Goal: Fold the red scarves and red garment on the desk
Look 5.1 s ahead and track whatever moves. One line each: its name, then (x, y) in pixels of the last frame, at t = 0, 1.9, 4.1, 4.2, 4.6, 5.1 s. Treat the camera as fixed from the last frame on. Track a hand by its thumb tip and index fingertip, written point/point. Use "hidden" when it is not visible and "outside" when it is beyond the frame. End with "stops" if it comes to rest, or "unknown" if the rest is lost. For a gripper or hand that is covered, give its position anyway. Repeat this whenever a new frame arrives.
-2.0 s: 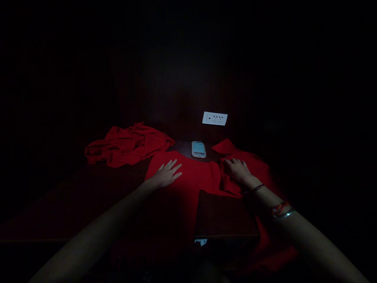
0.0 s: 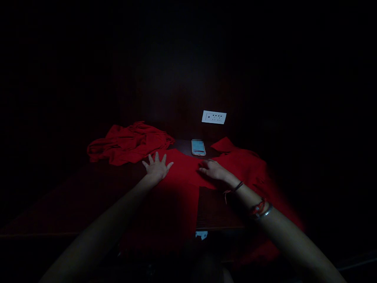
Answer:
red fringed scarf: (177, 185) (172, 179) (251, 189) (252, 188) (240, 161) (189, 174)
right hand: (199, 168)/(201, 166) (194, 168)/(196, 160) (277, 142)/(277, 119) (277, 140)/(277, 118) (274, 115)/(283, 89) (213, 149)/(216, 134)

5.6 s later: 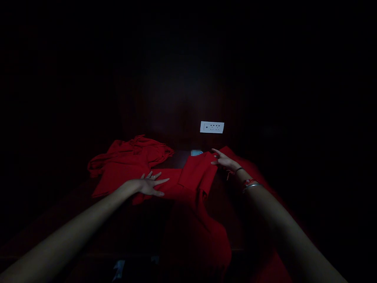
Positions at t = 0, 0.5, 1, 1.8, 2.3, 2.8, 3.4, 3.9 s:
red fringed scarf: (186, 186) (190, 196) (197, 199) (199, 206) stops
left hand: (165, 195)/(169, 180) (186, 200)/(185, 184) (193, 203)/(186, 183) (198, 196)/(197, 182) (193, 193)/(192, 175) (186, 190)/(188, 177) (186, 188)/(188, 176) (183, 187)/(185, 178)
right hand: (211, 163)/(212, 150) (206, 187)/(214, 171) (218, 193)/(222, 173) (222, 200)/(222, 187) (224, 202)/(224, 184) (212, 208)/(220, 189) (210, 202)/(217, 192) unknown

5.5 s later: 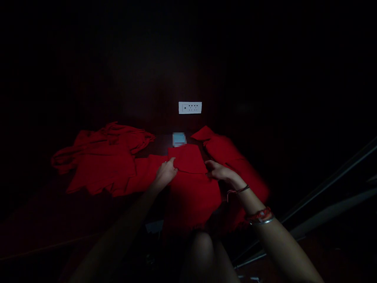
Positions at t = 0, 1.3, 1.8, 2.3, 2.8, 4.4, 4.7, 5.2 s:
red fringed scarf: (185, 181) (185, 178) (185, 179) (185, 175) (183, 176) (181, 174) (185, 169) (184, 173)
left hand: (176, 169)/(175, 159) (178, 166)/(172, 149) (176, 167)/(176, 148) (178, 167)/(174, 158) (177, 164)/(172, 156) (177, 163)/(182, 156) (187, 173)/(172, 154) (181, 162)/(175, 153)
right hand: (208, 175)/(203, 164) (204, 173)/(203, 163) (210, 176)/(206, 165) (197, 162)/(197, 150) (189, 163)/(194, 155) (177, 146)/(180, 148) (187, 130)/(187, 132) (187, 148)/(186, 140)

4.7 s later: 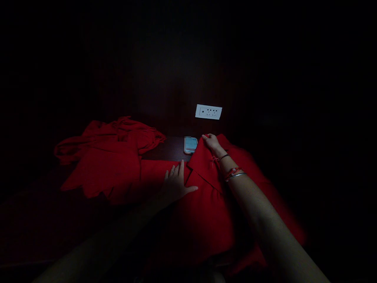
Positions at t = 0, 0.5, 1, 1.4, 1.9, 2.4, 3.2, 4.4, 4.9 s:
red fringed scarf: (194, 181) (193, 186) (196, 190) (198, 194) (197, 197) (196, 197) (192, 183) (189, 200) (189, 200)
left hand: (197, 188)/(182, 161) (191, 173)/(186, 160) (187, 168)/(186, 160) (188, 178)/(186, 159) (188, 176)/(186, 160) (187, 181)/(186, 163) (182, 151)/(179, 146) (165, 192)/(165, 175) (186, 181)/(183, 166)
right hand: (202, 136)/(202, 138) (200, 157)/(200, 147) (212, 188)/(213, 173) (227, 194)/(224, 180) (221, 190)/(221, 178) (218, 195)/(210, 183) (210, 154)/(209, 148) (184, 173)/(190, 161) (190, 186)/(192, 172)

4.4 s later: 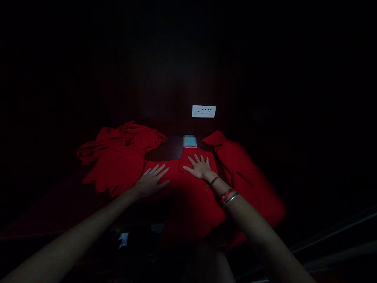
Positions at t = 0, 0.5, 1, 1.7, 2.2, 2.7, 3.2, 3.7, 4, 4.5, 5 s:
red fringed scarf: (183, 182) (183, 182) (183, 182) (183, 182) (173, 176) (169, 176) (173, 184) (171, 178) (170, 179) (169, 180) (163, 176)
left hand: (168, 182)/(167, 169) (185, 173)/(182, 161) (181, 175)/(180, 163) (184, 168)/(180, 157) (164, 158)/(163, 150) (139, 170)/(143, 162) (182, 169)/(183, 161) (179, 168)/(179, 158) (178, 168)/(178, 159) (176, 167)/(176, 158) (168, 159)/(172, 154)
right hand: (183, 166)/(188, 156) (188, 176)/(191, 165) (189, 173)/(190, 163) (203, 178)/(206, 168) (184, 161)/(184, 156) (221, 160)/(222, 151) (202, 188)/(193, 180) (236, 194)/(232, 204) (213, 193)/(206, 188) (220, 204)/(210, 208) (178, 173)/(177, 162)

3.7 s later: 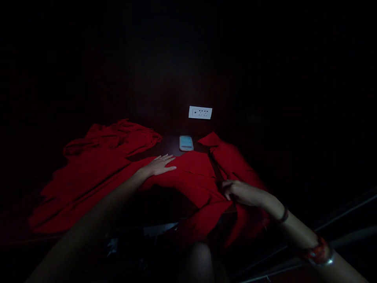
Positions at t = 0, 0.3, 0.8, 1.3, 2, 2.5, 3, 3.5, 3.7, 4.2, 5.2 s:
red fringed scarf: (171, 178) (169, 178) (169, 179) (162, 175) (153, 174) (162, 170) (164, 170) (151, 168) (149, 168) (156, 178) (152, 184)
left hand: (175, 169)/(175, 159) (174, 168)/(175, 159) (172, 168)/(172, 158) (164, 160)/(168, 154) (162, 160)/(164, 155) (154, 161)/(162, 157) (151, 163)/(157, 160) (183, 164)/(184, 158) (183, 163)/(184, 157) (184, 155)/(185, 158) unknown
right hand: (233, 194)/(230, 203) (211, 193)/(204, 188) (219, 203)/(208, 207) (175, 174)/(174, 162) (189, 168)/(184, 159) (229, 157)/(231, 147) (230, 159)/(230, 148) (231, 179)/(221, 172) (234, 163)/(228, 162) (207, 177)/(201, 173) (187, 159)/(189, 151)

